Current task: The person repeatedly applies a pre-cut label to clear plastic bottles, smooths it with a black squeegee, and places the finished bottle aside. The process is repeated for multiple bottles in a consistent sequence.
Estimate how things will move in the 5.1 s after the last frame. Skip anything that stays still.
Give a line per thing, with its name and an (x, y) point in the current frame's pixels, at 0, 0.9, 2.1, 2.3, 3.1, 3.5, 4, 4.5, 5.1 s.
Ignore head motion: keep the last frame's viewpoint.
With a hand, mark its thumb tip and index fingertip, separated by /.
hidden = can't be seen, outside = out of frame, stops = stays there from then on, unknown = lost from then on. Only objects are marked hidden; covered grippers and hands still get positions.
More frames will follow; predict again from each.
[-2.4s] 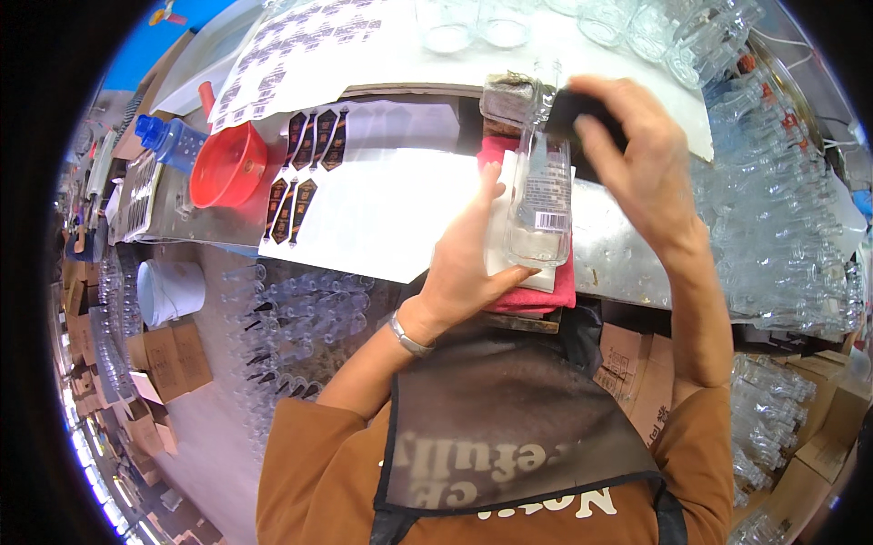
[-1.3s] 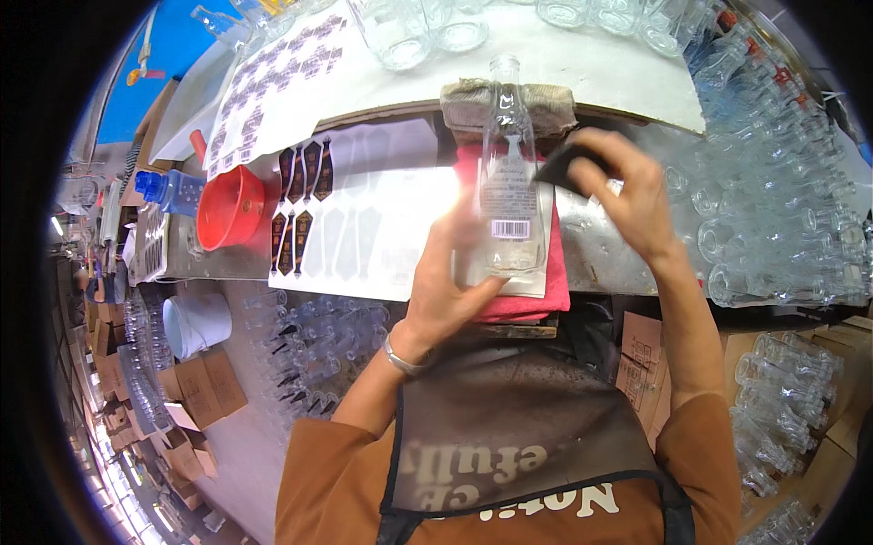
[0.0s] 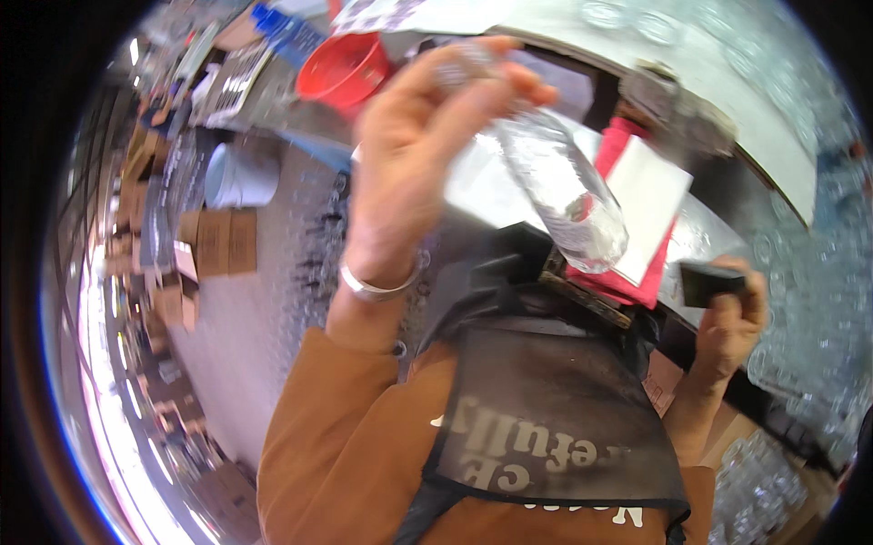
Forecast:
clear bottle: (552, 177) (362, 281) hidden hidden hidden hidden hidden hidden hidden
clear bottle: (660, 22) hidden outside outside (662, 170) (660, 173) (660, 173) (660, 173) (667, 165)
black squeegee: (709, 283) (709, 158) outside (770, 49) (704, 260) (670, 311) (675, 309) (689, 321) (688, 262)
black tie-shaped label: (464, 77) (464, 77) (464, 77) (464, 77) (464, 77) (464, 77) (469, 158) (494, 162) (664, 191)
left hand: (488, 83)/(503, 46) (369, 276)/(359, 277) (439, 120)/(422, 84) (521, 133)/(509, 76) (657, 199)/(639, 129) (595, 145)/(562, 93) (491, 238)/(484, 172) (487, 155)/(502, 156) (653, 219)/(673, 174)
right hand: (710, 295)/(723, 272) (723, 148)/(726, 146) unknown

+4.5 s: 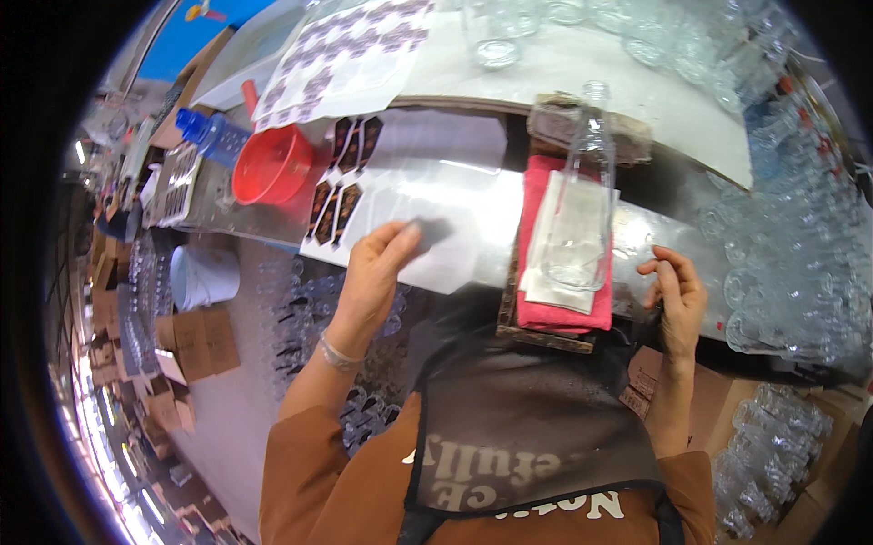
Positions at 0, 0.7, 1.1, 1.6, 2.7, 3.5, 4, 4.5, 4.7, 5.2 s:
black squeegee: (652, 324) (635, 274) (616, 271) (628, 262) (612, 312) (611, 313) (656, 210) (645, 136) (612, 255) (655, 179)
black tie-shaped label: (428, 234) (593, 222) (595, 220) (598, 216) (593, 215) (594, 217) (598, 216) (599, 216) (597, 214) (591, 222)
left hand: (421, 231)/(435, 225) (586, 253)/(596, 205) (587, 225)/(598, 158) (586, 223)/(593, 154) (572, 235)/(556, 183) (570, 237)/(556, 183) (573, 239)/(557, 185) (573, 241)/(556, 187) (537, 193)/(536, 166) (599, 148)/(571, 150)
right hand: (661, 264)/(653, 249) (636, 208)/(624, 191) (600, 195)/(608, 173) (611, 178)/(603, 172) (600, 241)/(599, 217) (597, 239)/(596, 218) (670, 188)/(653, 178) (634, 155)/(628, 127) (623, 237)/(612, 210) (672, 168)/(664, 144)

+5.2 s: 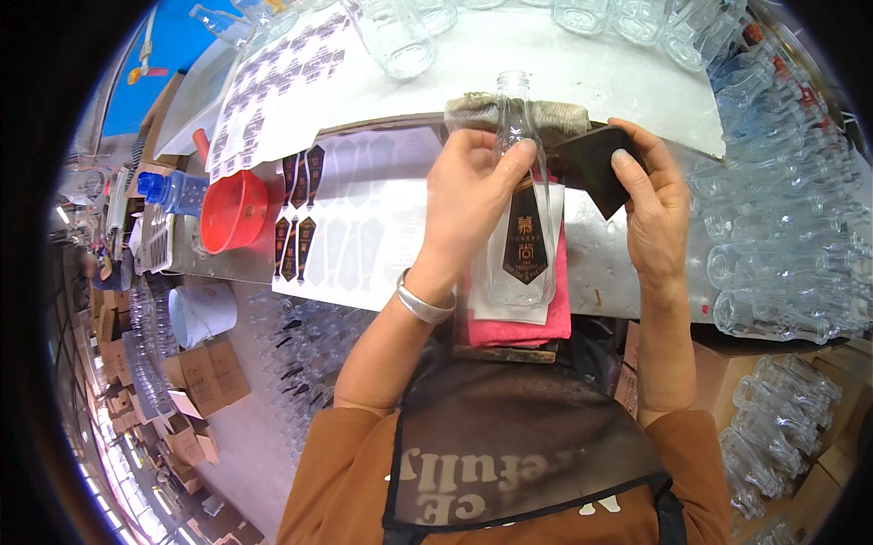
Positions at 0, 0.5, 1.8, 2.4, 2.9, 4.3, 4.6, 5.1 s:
black squeegee: (600, 166) (586, 216) (570, 156) (521, 147) (525, 162) (546, 128) (609, 178) (573, 260)
left hand: (530, 143)/(505, 148) (522, 129)/(516, 166) (463, 150)/(495, 157) (451, 190)/(473, 178) (519, 304)/(467, 202) (514, 280)/(473, 189) (527, 132)/(507, 179) (506, 132)/(522, 170)
right hand: (618, 151)/(607, 122) (577, 128)/(547, 162) (578, 142)/(576, 109) (524, 141)/(506, 124) (542, 160)/(528, 138) (571, 112)/(556, 71) (625, 141)/(598, 129) (564, 185)/(532, 139)

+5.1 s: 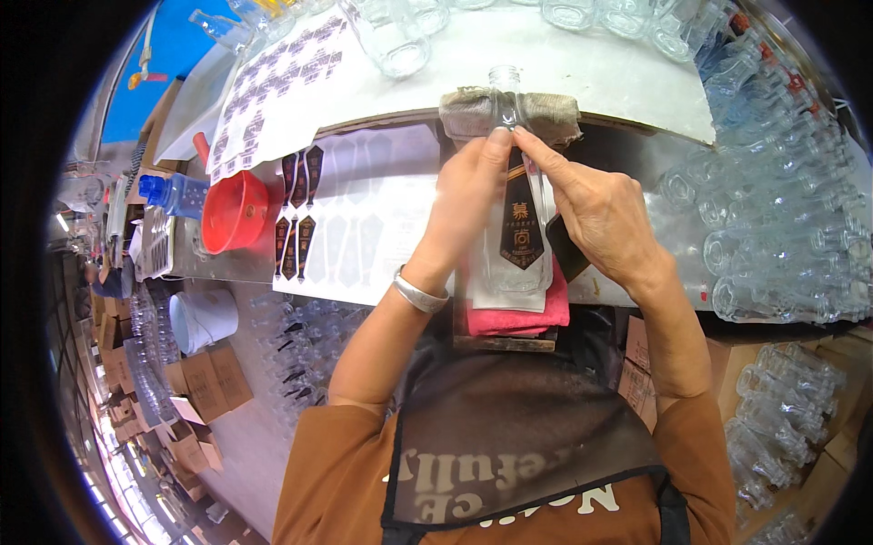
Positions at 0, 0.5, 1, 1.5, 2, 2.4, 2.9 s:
black squeegee: (567, 248) (569, 259) (546, 153) (624, 265) (587, 321) (623, 304) (583, 335)
clear barcode label: hidden hidden hidden (246, 161) (246, 161) (252, 156) (294, 155)
left hand: (498, 126)/(514, 164) (506, 141)/(520, 157) (508, 288)/(459, 193) (529, 296)/(475, 196) (522, 296)/(481, 200) (303, 150)/(268, 135) (294, 167)/(297, 159)
right hand: (556, 175)/(522, 132) (560, 188)/(530, 144) (558, 146)/(542, 117) (624, 202)/(593, 218) (558, 258)/(562, 228) (597, 238)/(600, 213) (558, 294)/(568, 213)

